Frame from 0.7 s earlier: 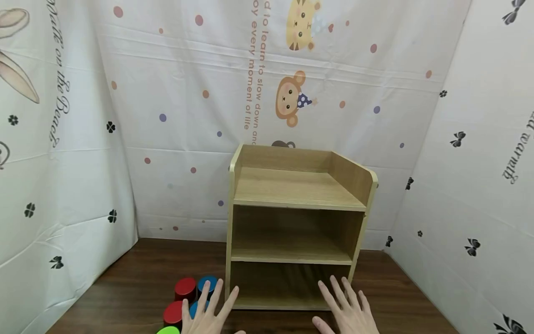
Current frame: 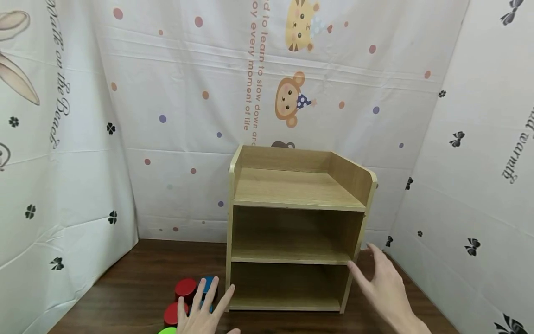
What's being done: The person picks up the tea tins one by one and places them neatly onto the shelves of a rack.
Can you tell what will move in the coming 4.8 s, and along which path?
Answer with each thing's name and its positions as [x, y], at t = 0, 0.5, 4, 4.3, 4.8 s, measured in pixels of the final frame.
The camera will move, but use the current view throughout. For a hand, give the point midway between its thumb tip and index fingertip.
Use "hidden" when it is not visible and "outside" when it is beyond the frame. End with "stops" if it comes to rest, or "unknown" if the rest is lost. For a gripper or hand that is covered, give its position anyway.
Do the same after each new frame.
green round tea tin: [169, 331] [169, 331] [171, 323] [176, 318] [190, 305]
left hand: [239, 310] [235, 310] [175, 330] [183, 322] [198, 310]
right hand: [361, 255] [357, 243] [357, 249] stops

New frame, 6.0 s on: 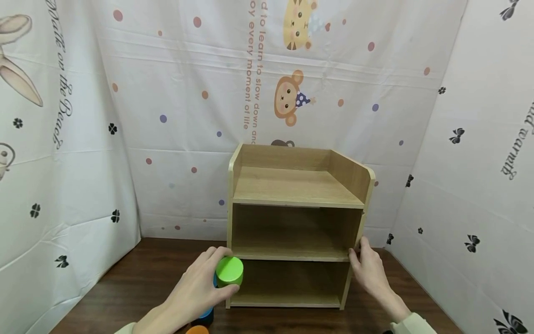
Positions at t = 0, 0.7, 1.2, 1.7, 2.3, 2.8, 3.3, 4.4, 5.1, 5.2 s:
green round tea tin: [229, 272] [249, 239] [265, 213] [274, 188] [278, 180] [277, 179] [276, 184] [274, 185] stops
left hand: [237, 276] [257, 243] [274, 215] [281, 190] [281, 180] [280, 181] [278, 186] [278, 180] [277, 189] [276, 192]

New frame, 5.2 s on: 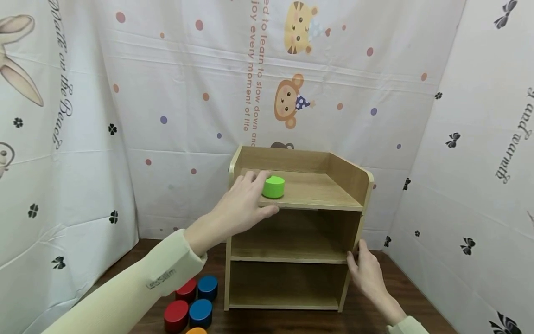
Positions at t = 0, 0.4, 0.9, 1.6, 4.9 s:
left hand: [277, 193] [271, 212] [261, 232] [241, 266] unknown

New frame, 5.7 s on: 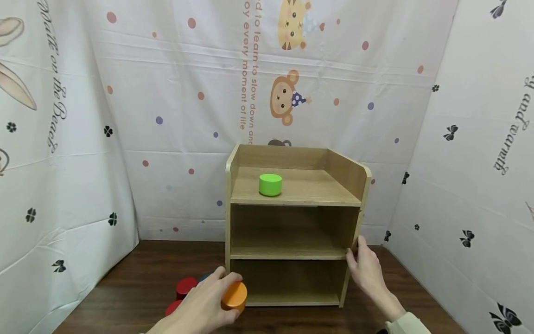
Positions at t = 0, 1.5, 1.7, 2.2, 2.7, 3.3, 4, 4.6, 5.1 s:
orange round tea tin: [234, 296] [266, 246] [270, 238] [281, 212] [296, 189] [307, 179] [311, 178] [311, 180] [310, 184]
left hand: [243, 302] [274, 249] [277, 241] [289, 214] [302, 190] [310, 181] [311, 180] [310, 184] [311, 186]

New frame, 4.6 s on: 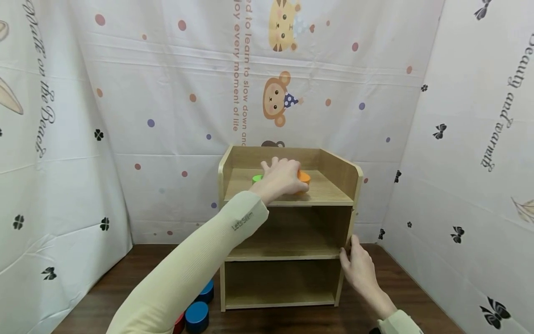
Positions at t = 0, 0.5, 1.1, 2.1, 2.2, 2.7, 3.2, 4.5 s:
left hand: [303, 184] [304, 186] [305, 187] [310, 183] [306, 187] [294, 207] [275, 226] [215, 263]

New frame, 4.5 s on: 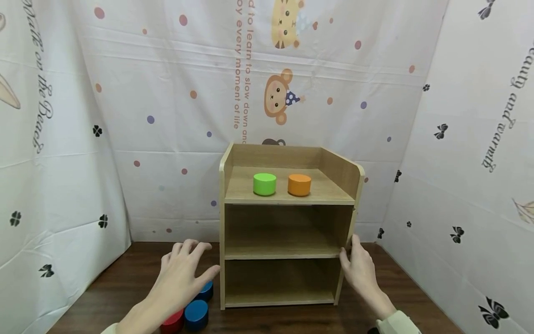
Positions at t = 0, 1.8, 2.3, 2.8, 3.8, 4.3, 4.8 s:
red round tea tin: [173, 322] [176, 314] [175, 314] [175, 314] [179, 299] [192, 293] [203, 289]
left hand: [216, 262] [183, 315] [181, 318] [179, 321] [184, 306] [195, 301] [205, 298]

